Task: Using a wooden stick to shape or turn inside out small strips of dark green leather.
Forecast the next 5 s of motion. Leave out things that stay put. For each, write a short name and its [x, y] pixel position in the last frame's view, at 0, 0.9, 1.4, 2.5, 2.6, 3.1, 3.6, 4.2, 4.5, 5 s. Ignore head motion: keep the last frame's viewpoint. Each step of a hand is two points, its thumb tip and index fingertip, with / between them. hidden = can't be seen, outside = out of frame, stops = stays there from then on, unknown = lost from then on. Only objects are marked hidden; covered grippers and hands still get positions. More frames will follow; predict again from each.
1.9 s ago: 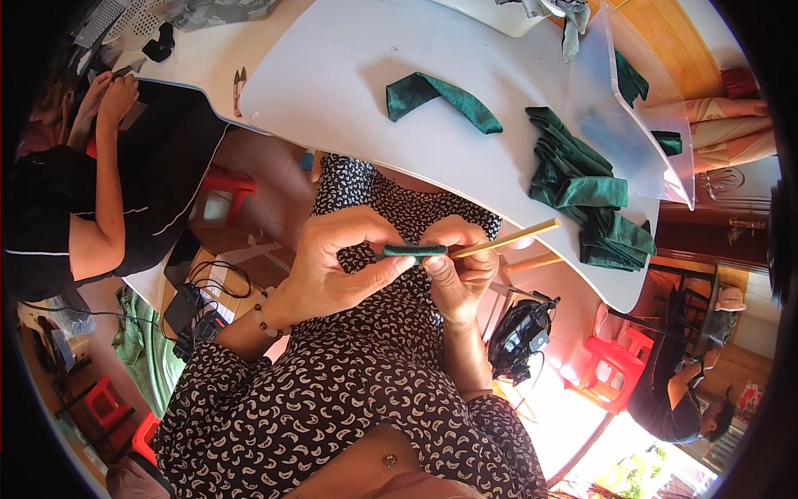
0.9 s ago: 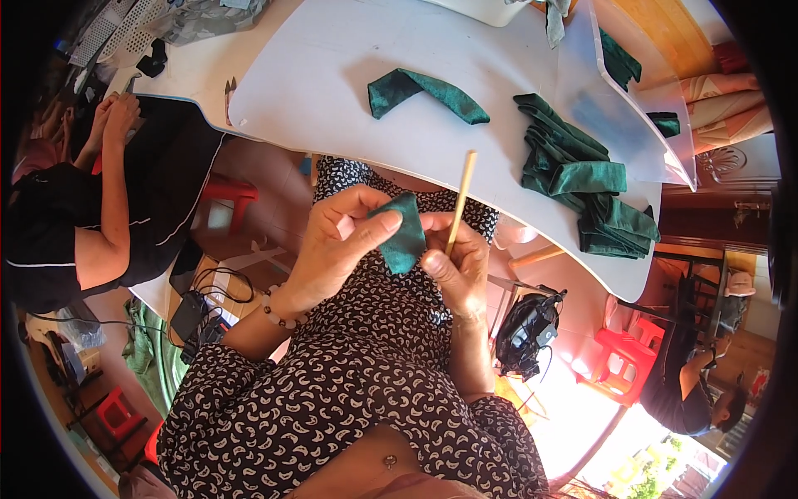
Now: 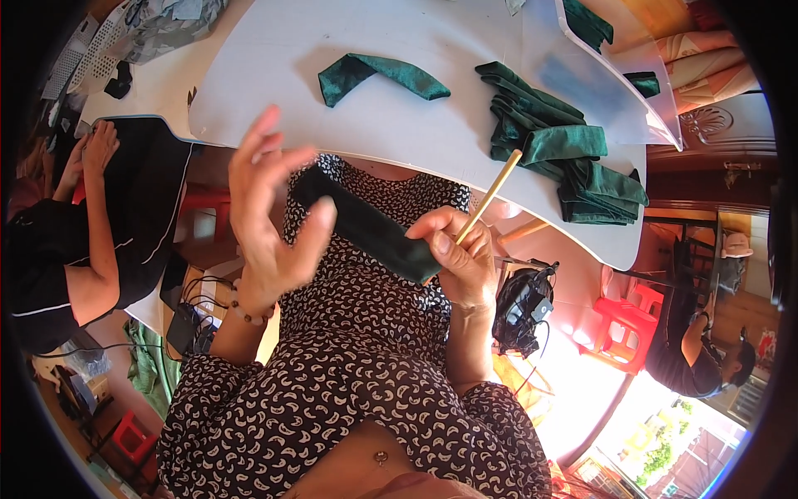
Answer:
wooden stick: [485, 202] [471, 212] [466, 215] [467, 212] [461, 213] [597, 216] [696, 210] [676, 230] [678, 262] [520, 150]
dark green strip: [365, 227] [380, 251] [388, 245] [403, 244] [405, 237] [482, 230] [623, 171] [619, 186] stops
left hand: [331, 199]/[307, 148] [381, 251]/[381, 226] [377, 251]/[377, 216] [384, 248]/[387, 215] [384, 242]/[384, 203] [453, 260]/[452, 263] [612, 161]/[586, 153] [526, 169]/[543, 133] [523, 182]/[534, 156] [383, 110]/[380, 94]
right hand: [432, 235]/[413, 224] [395, 251]/[400, 237] [392, 257]/[405, 227] [394, 267]/[406, 221] [394, 249]/[404, 223] [538, 212]/[544, 208] [678, 197]/[670, 197] [655, 216]/[650, 221] [646, 240]/[633, 234] [477, 141]/[470, 167]

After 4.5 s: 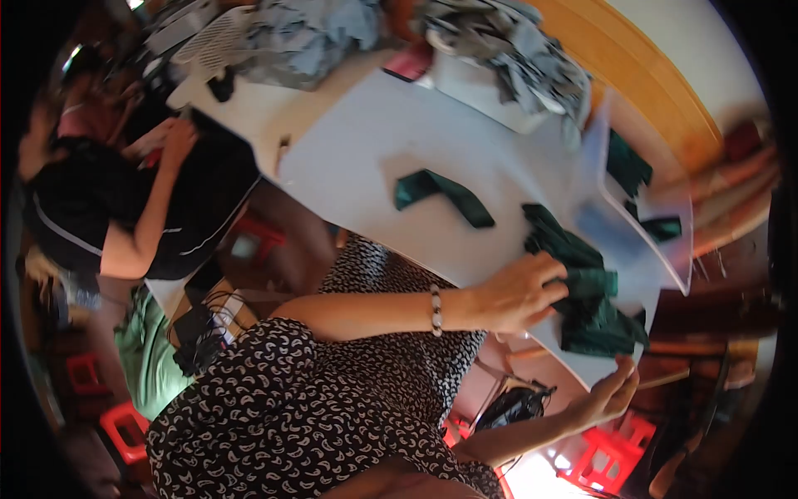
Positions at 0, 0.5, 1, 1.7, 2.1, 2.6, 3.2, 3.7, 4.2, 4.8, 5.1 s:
wooden stick: [655, 382] [552, 292] [571, 297] [539, 428] [525, 434] [570, 310] [529, 327] [506, 310] [496, 319] [513, 327] [515, 331]
dark green strip: [443, 187] [443, 187] [443, 187] [443, 187] [469, 197] [487, 297] [454, 320] [437, 311] [408, 284] [446, 328] [436, 335]
left hand: [548, 311]/[561, 294] [468, 238]/[471, 227] [463, 243]/[464, 238] [433, 200]/[446, 191] [470, 216]/[486, 205] [487, 303]/[486, 292] [457, 327]/[467, 311] [441, 294]/[454, 287] [369, 229]/[385, 223] [436, 343]/[443, 325] [434, 342]/[442, 328]
right hand: [631, 365]/[623, 359] [526, 280]/[515, 295] [540, 297]/[535, 297] outside outside [505, 327]/[525, 295] [460, 324]/[469, 319] [453, 326]/[460, 304] [451, 326]/[448, 307] [503, 315]/[461, 307] [481, 326]/[461, 308]

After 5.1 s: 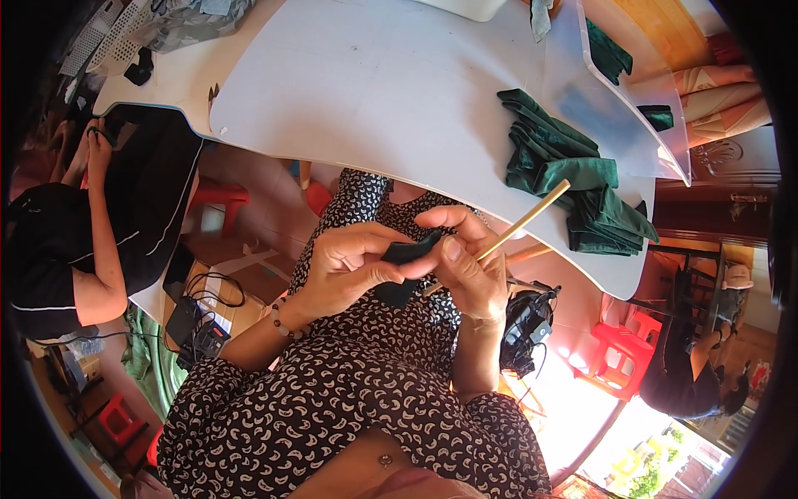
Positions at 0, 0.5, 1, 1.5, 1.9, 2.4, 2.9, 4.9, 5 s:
wooden stick: [504, 237] [493, 262] [487, 238] [440, 246] [428, 244] [396, 265] [402, 255] [412, 283] [412, 283]
dark green strip: [405, 258] [396, 256] [383, 260] [366, 247] [331, 244] [329, 219] [328, 220] [365, 270] [366, 272]
left hand: [402, 268]/[409, 249] [392, 249]/[405, 236] [373, 240]/[381, 226] [332, 202]/[356, 192] [293, 166]/[322, 179] [281, 170]/[322, 180] [281, 179]/[320, 186] [376, 261]/[376, 218] [377, 262]/[379, 220]
right hand: [457, 238]/[426, 218] [407, 260]/[413, 243] [415, 251]/[421, 229] [389, 276]/[395, 252] [383, 274]/[385, 258] [413, 272]/[406, 276] [421, 266]/[415, 272] [401, 285]/[408, 281] [401, 284]/[408, 281]

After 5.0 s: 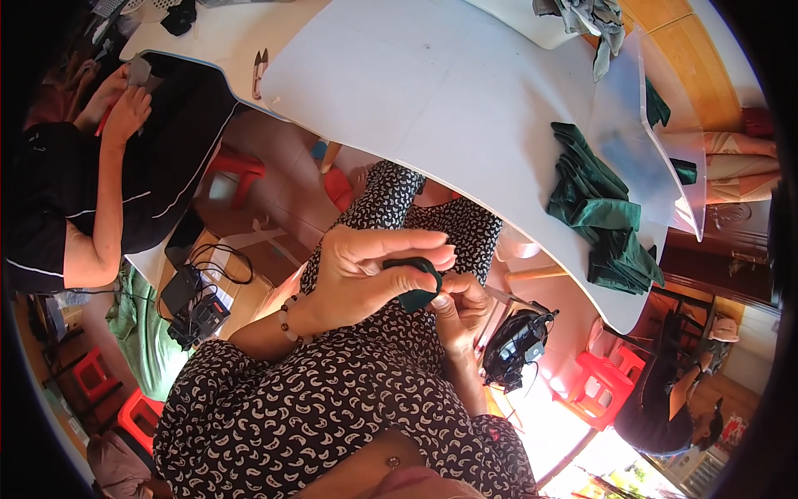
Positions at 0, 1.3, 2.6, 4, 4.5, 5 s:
dark green strip: [418, 283] [417, 291] [411, 260] [422, 284] [415, 285] [415, 260]
left hand: [428, 274]/[437, 232] [420, 270]/[429, 259] [396, 249]/[404, 225] [420, 274]/[435, 261] [418, 263]/[432, 255] [442, 277]/[442, 253]
right hand: [430, 293]/[437, 290] [438, 292]/[430, 283] [432, 289]/[434, 289] [427, 300]/[438, 294] [437, 296]/[425, 303] [444, 278]/[427, 279]

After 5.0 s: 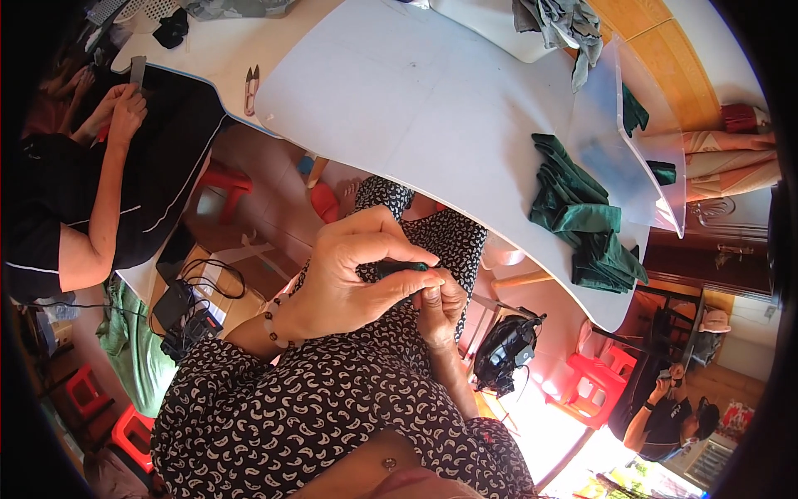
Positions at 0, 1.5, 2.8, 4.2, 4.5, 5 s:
wooden stick: hidden [440, 285] hidden [540, 275] [538, 268] [540, 259]
dark green strip: [404, 267] [444, 269] [440, 284] [489, 318] [469, 321] [467, 310]
left hand: [430, 282]/[429, 259] [467, 250]/[443, 243] [455, 280]/[459, 258] [502, 328]/[516, 284] [487, 304]/[496, 280] [472, 284]/[485, 274]
right hand: [431, 285]/[415, 286] [435, 290]/[431, 278] [442, 295]/[421, 297] [501, 307]/[497, 301] [495, 303]/[486, 303] [494, 291]/[483, 289]

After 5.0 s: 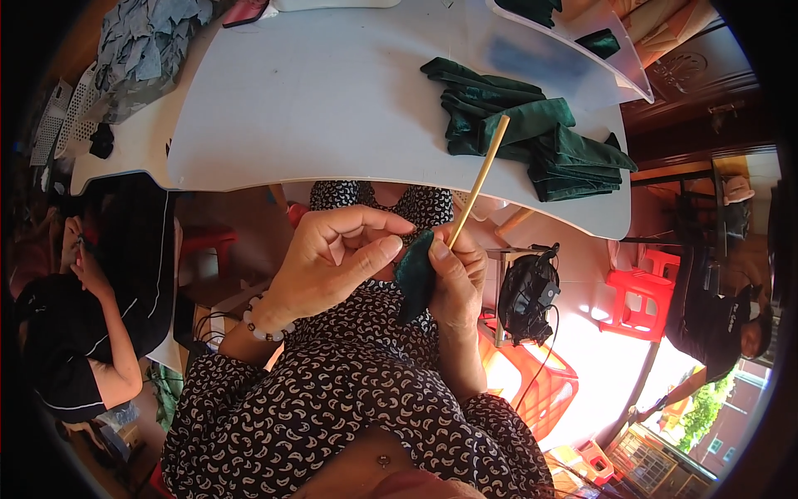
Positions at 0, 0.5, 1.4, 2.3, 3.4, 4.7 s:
wooden stick: [475, 190] [427, 180] [427, 203] [444, 200] [456, 213] [392, 250]
dark green strip: [415, 274] [414, 292] [387, 280] [403, 259] [376, 259] [306, 233]
left hand: [394, 246]/[410, 231] [404, 260]/[419, 228] [389, 259]/[390, 241] [390, 290]/[401, 249] [367, 266]/[369, 248] [265, 180]/[287, 179]
right hand: [435, 244]/[426, 246] [422, 238]/[398, 243] [394, 259]/[389, 257] [440, 232]/[401, 254] [384, 265]/[394, 255] [406, 261]/[390, 264]

